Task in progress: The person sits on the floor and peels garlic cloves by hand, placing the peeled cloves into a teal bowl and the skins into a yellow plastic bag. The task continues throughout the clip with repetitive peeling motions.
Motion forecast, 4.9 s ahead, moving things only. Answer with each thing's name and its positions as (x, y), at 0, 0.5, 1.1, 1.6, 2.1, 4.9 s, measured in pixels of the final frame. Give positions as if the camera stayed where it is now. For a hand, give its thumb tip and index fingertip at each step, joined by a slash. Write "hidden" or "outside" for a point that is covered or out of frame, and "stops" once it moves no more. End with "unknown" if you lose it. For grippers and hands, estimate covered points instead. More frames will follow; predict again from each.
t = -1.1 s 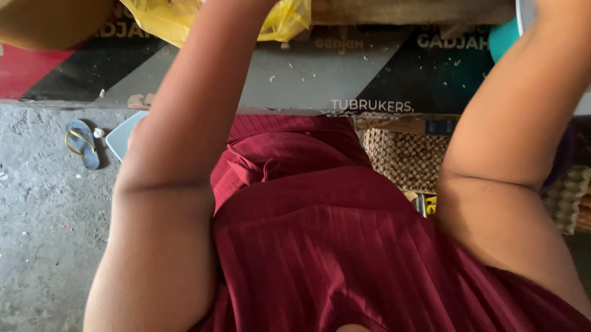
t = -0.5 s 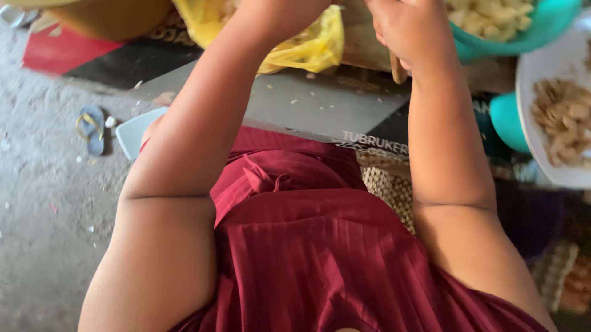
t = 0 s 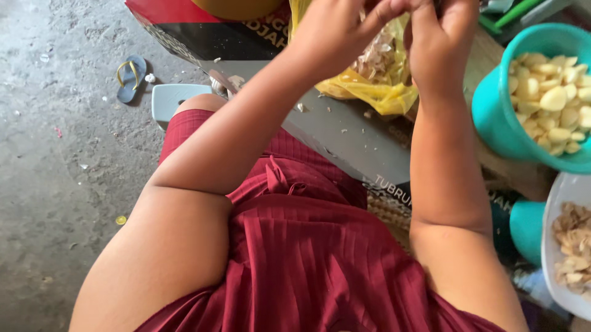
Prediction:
small knife with wooden handle: (426, 107) (401, 73) (401, 80) (399, 78) (399, 77) hidden
garlic clove: hidden outside (411, 10) hidden hidden hidden
left hand: (393, 8)/(389, 1) (398, 9)/(399, 1) (394, 7)/(393, 9) (397, 8)/(396, 16) (395, 12)/(390, 21) unknown
right hand: outside/(405, 4) outside/(416, 6) outside/(412, 8) outside/(410, 13) outside/(414, 18) unknown

